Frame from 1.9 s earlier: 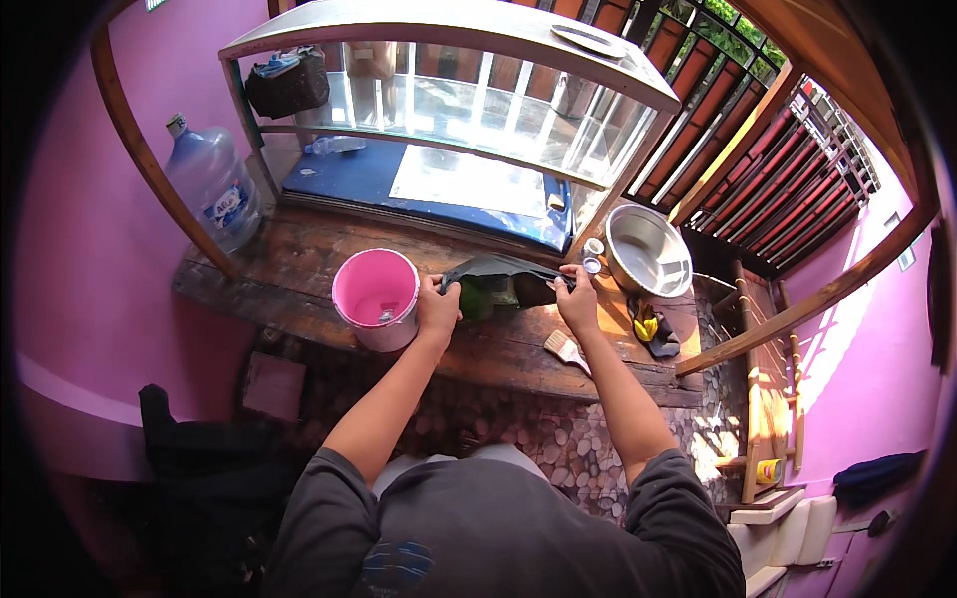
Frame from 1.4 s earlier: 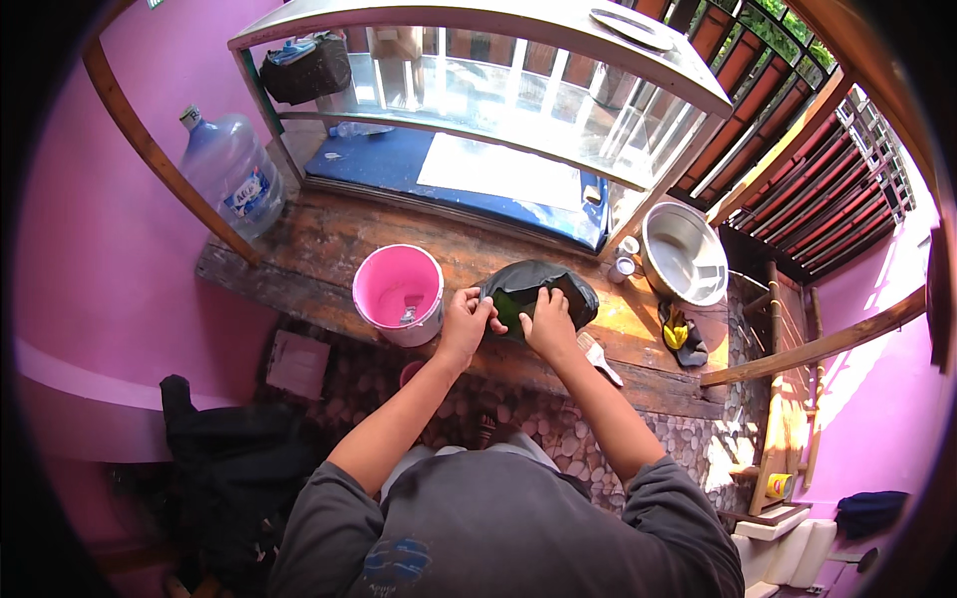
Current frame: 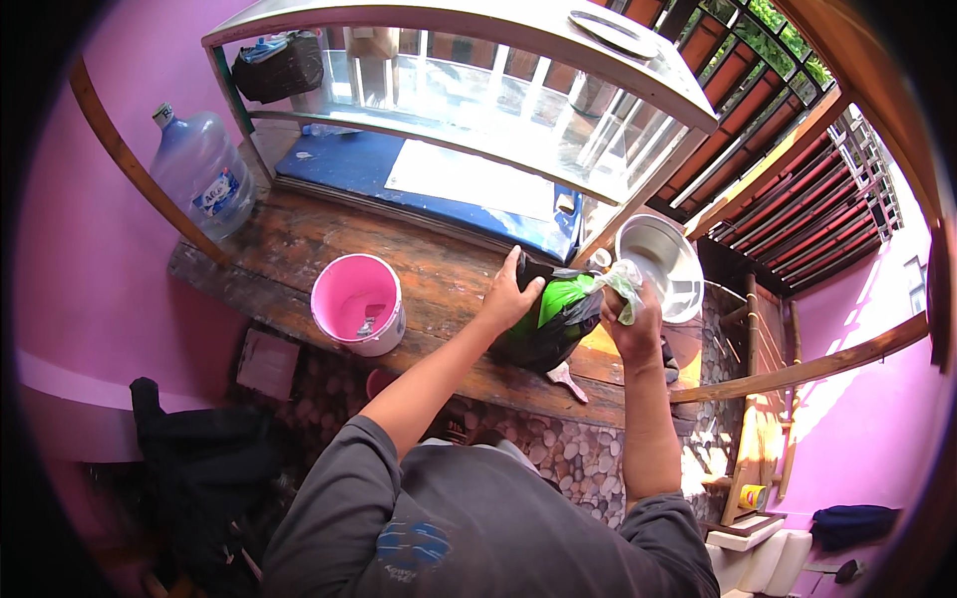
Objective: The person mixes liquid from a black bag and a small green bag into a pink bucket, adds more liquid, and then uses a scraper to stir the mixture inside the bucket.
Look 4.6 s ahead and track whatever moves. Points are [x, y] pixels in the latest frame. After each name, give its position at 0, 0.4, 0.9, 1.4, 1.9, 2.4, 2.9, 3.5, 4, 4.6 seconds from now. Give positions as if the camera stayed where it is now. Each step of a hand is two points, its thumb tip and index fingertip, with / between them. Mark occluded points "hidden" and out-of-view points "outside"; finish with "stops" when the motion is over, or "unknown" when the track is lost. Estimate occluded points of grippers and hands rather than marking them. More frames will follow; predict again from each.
black plastic bag: [541, 326] [504, 305] [502, 319] [516, 345] [520, 327] stops
small knotted bag of green liquid: [573, 298] [539, 291] [510, 290] [478, 287] [465, 286] stops
pink and white bucket: [357, 302] [357, 302] [357, 302] [357, 302] [357, 302] [359, 300] [351, 321] [348, 320] [367, 315] [365, 318]
metal scraper: [369, 320] [369, 320] [369, 320] [369, 320] [369, 320] [367, 319] [388, 308] [380, 320] [382, 326] [368, 333]
left hand: [539, 281]/[515, 249] [555, 344]/[499, 297] [529, 370]/[522, 347] [534, 393]/[533, 364] [349, 349]/[346, 347] [324, 297]/[324, 286] [319, 321]/[322, 300] [316, 309]/[321, 292] [338, 295]/[343, 287] [334, 286]/[345, 287]
right hand: [639, 273]/[620, 275] [610, 265]/[598, 266] [539, 273]/[548, 252] [508, 243]/[501, 228] [495, 269]/[485, 263] [355, 327]/[367, 318] [372, 333]/[378, 338] [375, 337]/[381, 341] [384, 333]/[390, 336] [366, 343]/[372, 346]

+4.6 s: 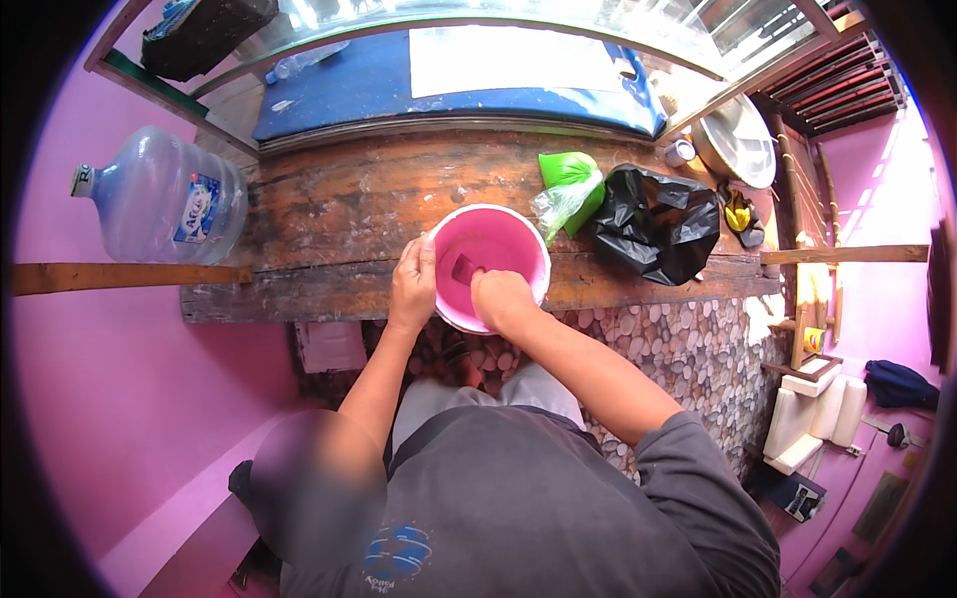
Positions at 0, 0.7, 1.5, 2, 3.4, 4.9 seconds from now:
pink and white bucket: [487, 268] [490, 269] [489, 266] [485, 269] [497, 268] [509, 262]
metal scraper: [470, 274] [473, 248] [498, 268] [514, 281] [496, 305] [507, 265]
left hand: [429, 242]/[437, 236] [431, 242]/[438, 236] [432, 239]/[436, 234] [437, 276]/[431, 272] [443, 238]/[449, 231] [451, 248]/[449, 233]
right hand: [482, 290]/[485, 289] [481, 266]/[482, 274] [483, 270]/[483, 268] [498, 268]/[499, 282] [472, 292]/[474, 299] [491, 269]/[489, 279]

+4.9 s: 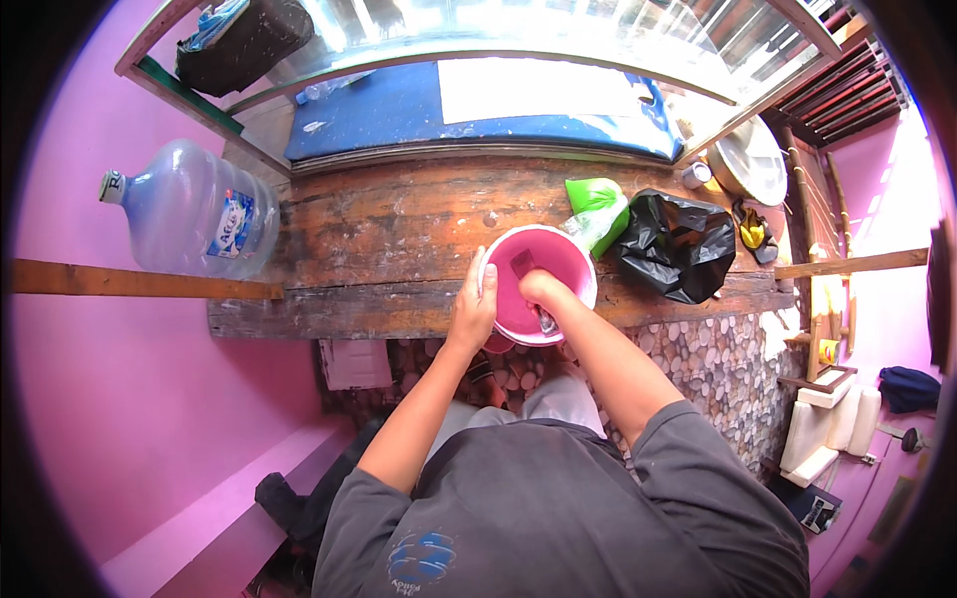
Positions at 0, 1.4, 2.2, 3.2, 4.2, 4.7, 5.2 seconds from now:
pink and white bucket: [538, 284] [534, 288] [530, 288] [534, 291] [518, 283] [531, 287] [532, 288]
metal scraper: [532, 287] [509, 293] hidden [495, 291] [521, 294] [526, 298] [524, 301]
left hand: [483, 272]/[479, 257] [482, 272]/[483, 264] [476, 276]/[477, 267] [481, 274]/[480, 265] [469, 290]/[465, 281] [480, 257]/[484, 252] [482, 260]/[485, 258]
right hand: [517, 291]/[515, 300] [497, 289]/[500, 289] [508, 305]/[507, 306] [500, 311]/[502, 315] [513, 293]/[508, 304] [518, 286]/[510, 287] [516, 288]/[508, 288]

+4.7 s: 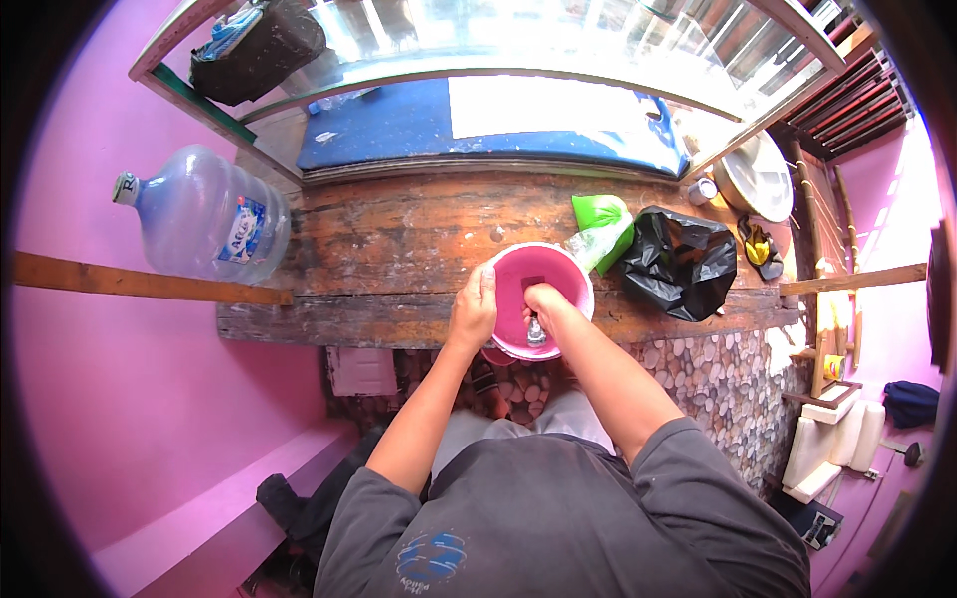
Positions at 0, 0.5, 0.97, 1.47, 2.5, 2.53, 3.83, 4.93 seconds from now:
pink and white bucket: [538, 300] [540, 302] [544, 296] [547, 294] [553, 300] [552, 300] [561, 293] [551, 301]
left hand: [489, 269]/[494, 265] [491, 273]/[494, 271] [496, 280]/[497, 276] [496, 291]/[487, 280] [500, 265]/[511, 265] [500, 265]/[511, 265] [504, 276]/[518, 281] [500, 264]/[509, 274]
right hand: [526, 298]/[518, 300] [524, 300]/[517, 300] [519, 293]/[512, 297] [521, 272]/[515, 283] [524, 295]/[527, 307] [523, 292]/[526, 304] [522, 274]/[520, 284] [517, 298]/[518, 311]

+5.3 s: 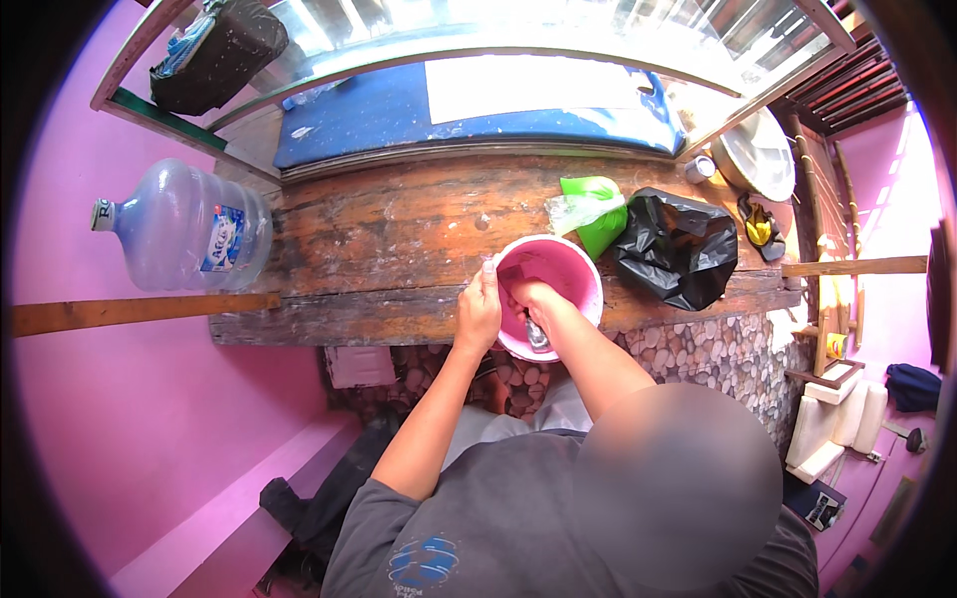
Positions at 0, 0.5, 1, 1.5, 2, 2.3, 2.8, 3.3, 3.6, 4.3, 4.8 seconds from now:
pink and white bucket: [544, 296] [546, 292] [540, 293] [526, 261] [492, 275] [494, 297] [492, 310] [493, 316] [497, 312] [500, 312] [501, 302]
metal scraper: [529, 320] [555, 302] [550, 314] [520, 287] [477, 250] [505, 277] [506, 287] [490, 279] [486, 307] [486, 295] [482, 292]
left hand: [489, 262]/[500, 264] [484, 291]/[481, 279] [492, 292]/[486, 277] [455, 282]/[443, 253] [430, 278]/[418, 253] [441, 295]/[433, 277] [439, 298]/[437, 279] stops
right hand: [506, 279]/[502, 292] [537, 274]/[531, 284] [532, 286]/[534, 296] [496, 253]/[504, 216] [492, 275]/[494, 265] [517, 293]/[526, 287] [534, 312]/[521, 293] [506, 291]/[509, 290] [508, 314]/[509, 310] [500, 314]/[506, 314] [492, 310]/[494, 304]

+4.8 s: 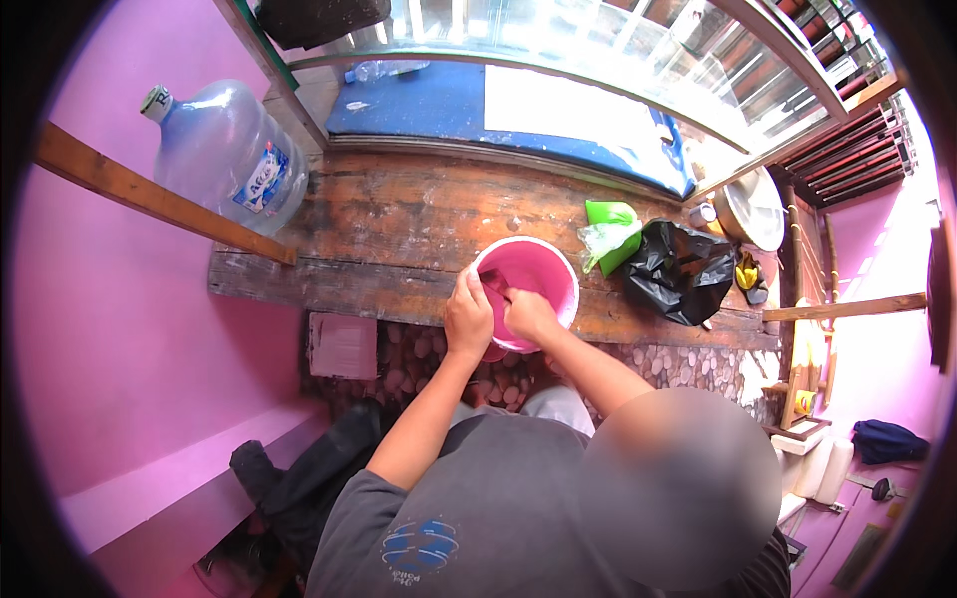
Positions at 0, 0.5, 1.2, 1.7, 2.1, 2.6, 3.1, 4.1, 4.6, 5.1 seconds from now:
pink and white bucket: [523, 293] [535, 289] [535, 287] [536, 285] [537, 286] [537, 277] [544, 279] [536, 266] stops
metal scraper: [499, 287] [528, 290] [519, 278] [516, 276] [529, 276] [511, 276] [547, 265] [534, 256] [504, 263] [517, 272]
left hand: [474, 276]/[472, 266] [489, 289]/[469, 271] [493, 291]/[481, 269] [492, 290]/[481, 272] [494, 292]/[480, 274] [496, 290]/[480, 273] [502, 294]/[484, 275] stops
right hand: [508, 304]/[508, 300] [538, 305]/[538, 299] [525, 301]/[525, 298] [515, 299]/[517, 297] [530, 294]/[531, 294] [519, 292]/[525, 291] [531, 293]/[543, 286] [521, 281]/[527, 281] [517, 287]/[522, 286] [534, 292]/[534, 291]

